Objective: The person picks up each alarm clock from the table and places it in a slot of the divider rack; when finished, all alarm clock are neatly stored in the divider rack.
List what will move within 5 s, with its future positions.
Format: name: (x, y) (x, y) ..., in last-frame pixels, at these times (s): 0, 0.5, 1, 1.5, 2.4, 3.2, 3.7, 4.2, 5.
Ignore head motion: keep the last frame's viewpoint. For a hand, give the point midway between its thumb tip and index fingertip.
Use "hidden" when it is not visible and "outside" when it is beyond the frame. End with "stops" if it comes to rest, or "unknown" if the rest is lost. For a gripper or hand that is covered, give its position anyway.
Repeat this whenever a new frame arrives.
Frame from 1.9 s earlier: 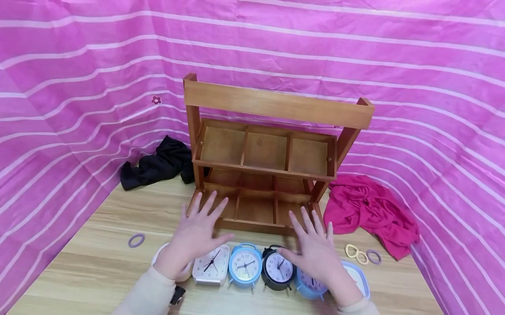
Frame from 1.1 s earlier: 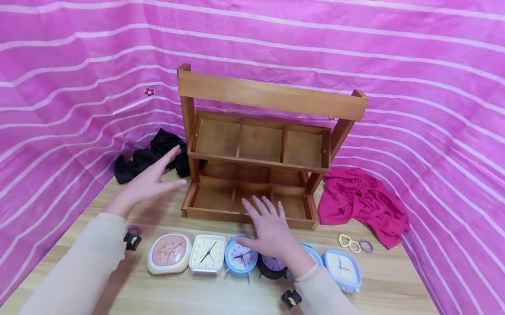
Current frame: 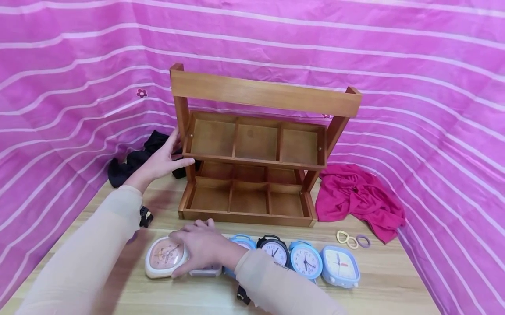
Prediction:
pink and cream oval alarm clock: (166, 256) (165, 252) (166, 249) (179, 219) (210, 195) stops
white square alarm clock: (206, 270) (206, 270) (206, 270) (206, 270) (206, 270) (206, 270) (206, 270) (206, 270) (210, 252)
right hand: (165, 257) (162, 254) (163, 252) (177, 222) (209, 197) (209, 199) (217, 199) (210, 239) (206, 248)

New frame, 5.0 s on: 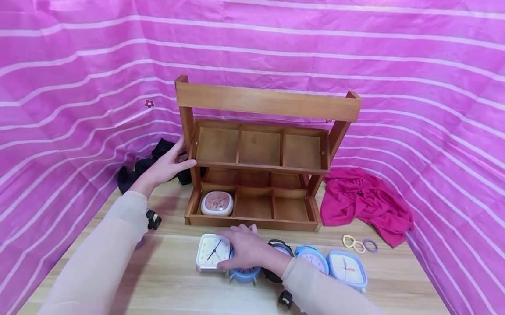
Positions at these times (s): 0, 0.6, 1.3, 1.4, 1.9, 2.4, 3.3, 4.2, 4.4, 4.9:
white square alarm clock: (214, 252) (213, 251) (215, 239) (217, 234) (244, 202) (255, 201) stops
right hand: (212, 252) (211, 253) (214, 240) (217, 235) (244, 204) (255, 203) (253, 205) (252, 201) (253, 205) (239, 256)

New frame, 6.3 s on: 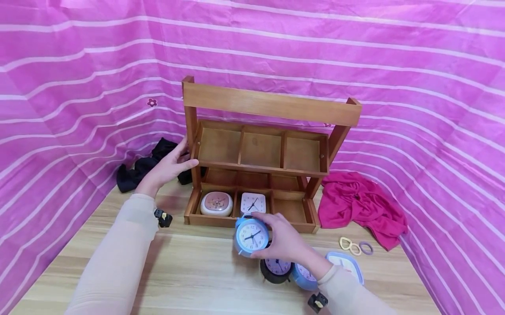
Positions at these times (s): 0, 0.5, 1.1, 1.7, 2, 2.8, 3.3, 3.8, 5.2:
round light blue alarm clock: (252, 236) (279, 211) (290, 207) stops
round black alarm clock: (277, 266) (277, 266) (277, 266) (277, 266) (277, 266) (277, 266) (277, 266) (276, 262) (234, 151)
right hand: (247, 237) (276, 213) (287, 207) (290, 210) (290, 210) (291, 213) (279, 252) (272, 266) (229, 151)

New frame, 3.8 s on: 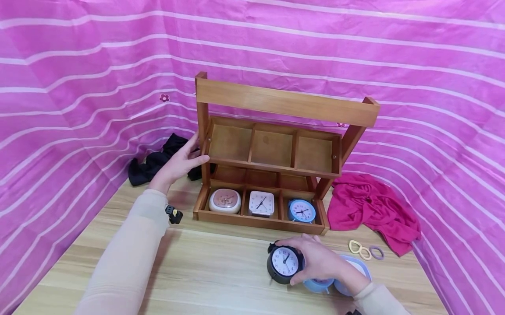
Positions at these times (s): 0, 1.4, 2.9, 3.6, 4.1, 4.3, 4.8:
round black alarm clock: (285, 262) (245, 149) (232, 143) stops
right hand: (280, 266) (240, 149) (227, 142) (229, 141) (262, 172) (281, 197) (301, 248)

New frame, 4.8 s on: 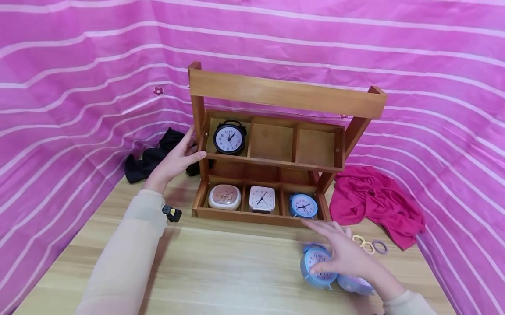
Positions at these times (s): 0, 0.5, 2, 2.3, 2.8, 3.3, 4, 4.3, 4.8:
round light blue alarm clock: (320, 266) (321, 267) (281, 148) (275, 141) stops
right hand: (303, 246) (311, 269) (277, 149) (268, 142) (268, 143) (270, 142) (272, 139) (290, 159) (353, 237)

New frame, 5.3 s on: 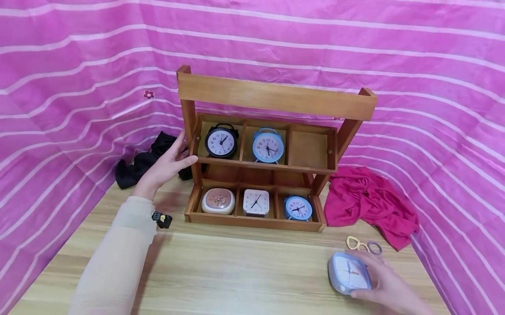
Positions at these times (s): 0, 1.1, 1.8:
periwinkle rounded square alarm clock: (350, 273) (331, 171) (311, 150)
right hand: (346, 276) (327, 173) (307, 151)

